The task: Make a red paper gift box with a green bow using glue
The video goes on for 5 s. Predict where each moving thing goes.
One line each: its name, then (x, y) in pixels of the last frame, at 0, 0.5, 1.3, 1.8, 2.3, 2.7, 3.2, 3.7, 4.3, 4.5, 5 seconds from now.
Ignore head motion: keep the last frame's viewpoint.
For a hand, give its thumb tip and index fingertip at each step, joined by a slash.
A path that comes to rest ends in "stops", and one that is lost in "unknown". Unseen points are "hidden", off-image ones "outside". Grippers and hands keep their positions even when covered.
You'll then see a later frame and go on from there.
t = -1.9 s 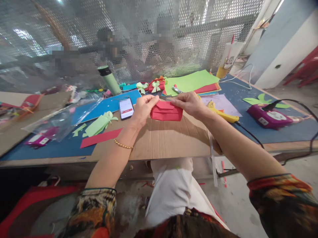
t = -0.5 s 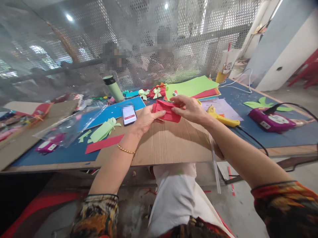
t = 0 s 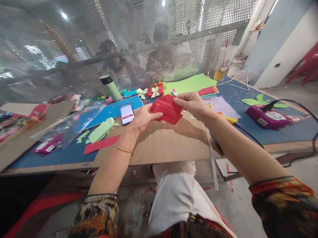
folded red paper box: (167, 109) (168, 114) (166, 118) stops
long red paper strip: (103, 143) (103, 143) (103, 143) (108, 144) (144, 147) (158, 148) (160, 157) (164, 148) stops
right hand: (170, 100)/(178, 107) (183, 78)/(186, 85) (185, 93)/(189, 98) (178, 149)/(176, 156) unknown

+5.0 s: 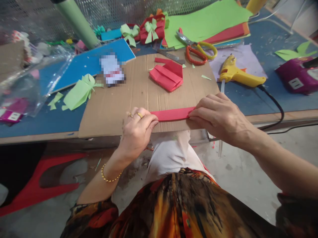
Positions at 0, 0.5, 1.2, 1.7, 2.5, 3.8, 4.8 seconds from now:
left hand: (155, 118)/(157, 122) (153, 114)/(151, 120) (152, 116)/(150, 118) (148, 114)/(150, 117) (147, 115)/(153, 113) (183, 134)/(185, 113) (157, 132)/(145, 114)
right hand: (191, 115)/(191, 121) (189, 109)/(190, 114) (191, 109)/(190, 114) (190, 109)/(190, 113) (190, 110)/(191, 113) (184, 142)/(186, 114) (180, 141)/(182, 115)

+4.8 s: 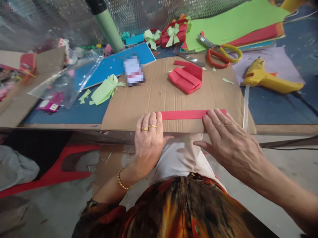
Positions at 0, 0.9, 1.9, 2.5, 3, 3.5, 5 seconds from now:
left hand: (170, 132)/(160, 113) (171, 114)/(171, 119) (169, 110)/(171, 115) (166, 110)/(168, 112) (169, 121)/(174, 114) (191, 134)/(189, 109) (163, 127)/(158, 108)
right hand: (195, 143)/(199, 117) (209, 116)/(207, 124) unknown

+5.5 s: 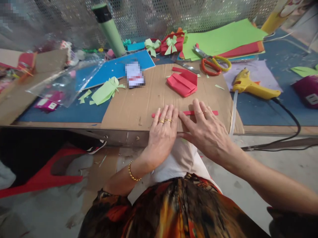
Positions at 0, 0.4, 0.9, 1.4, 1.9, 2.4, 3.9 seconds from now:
long red paper strip: (185, 113) (189, 114) (181, 115) (182, 112) (180, 113) (177, 114) (183, 99)
left hand: (174, 127)/(176, 109) (175, 129)/(181, 112) (170, 128)/(172, 112) (193, 139)/(190, 107) (172, 139)/(161, 114) (199, 136)/(195, 109) (205, 82)/(207, 90)
right hand: (178, 132)/(180, 112) (198, 131)/(211, 109) (193, 134)/(195, 113) (198, 133)/(199, 112) (200, 133)/(201, 112) (198, 130)/(200, 112) (261, 47)/(255, 65)

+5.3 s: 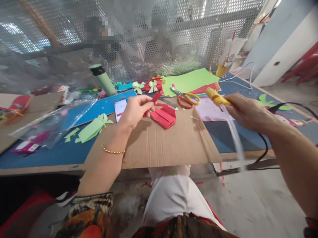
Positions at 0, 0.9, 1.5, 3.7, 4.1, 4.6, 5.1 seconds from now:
yellow hot glue gun: (219, 99) (183, 110) hidden (180, 112) (183, 110) (187, 106) (187, 106)
left hand: (156, 105)/(155, 105) (152, 113)/(151, 117) (153, 112)/(148, 117) (158, 111)/(151, 117) (153, 112)/(151, 118) (151, 113)/(155, 115) (149, 111)/(152, 114)
right hand: (214, 107)/(220, 110) (182, 118)/(185, 122) unknown

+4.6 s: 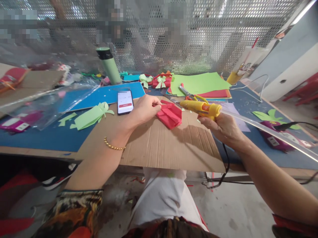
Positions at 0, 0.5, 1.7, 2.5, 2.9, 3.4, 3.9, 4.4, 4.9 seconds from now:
long red paper strip: (162, 103) (160, 104) (161, 107) (157, 99) (146, 107) (146, 107) (149, 97) (149, 99) (152, 101)
yellow hot glue gun: (201, 108) (199, 109) (207, 107) (206, 107) (210, 106) (209, 107) (212, 110) (210, 111) (210, 112)
left hand: (157, 109)/(160, 112) (155, 107)/(158, 110) (158, 109)/(159, 113) (162, 100)/(164, 103) (162, 103)/(166, 104) (166, 103)/(168, 106) (165, 101)/(168, 103) (165, 100)/(169, 103) (167, 102)/(172, 105)
right hand: (197, 116)/(202, 124) (196, 115)/(196, 121) (203, 114)/(203, 122) (200, 114)/(203, 121) (206, 113)/(209, 123) (208, 115)/(209, 124) (213, 119)/(199, 121) (208, 121)/(204, 125) (212, 122)/(205, 126)

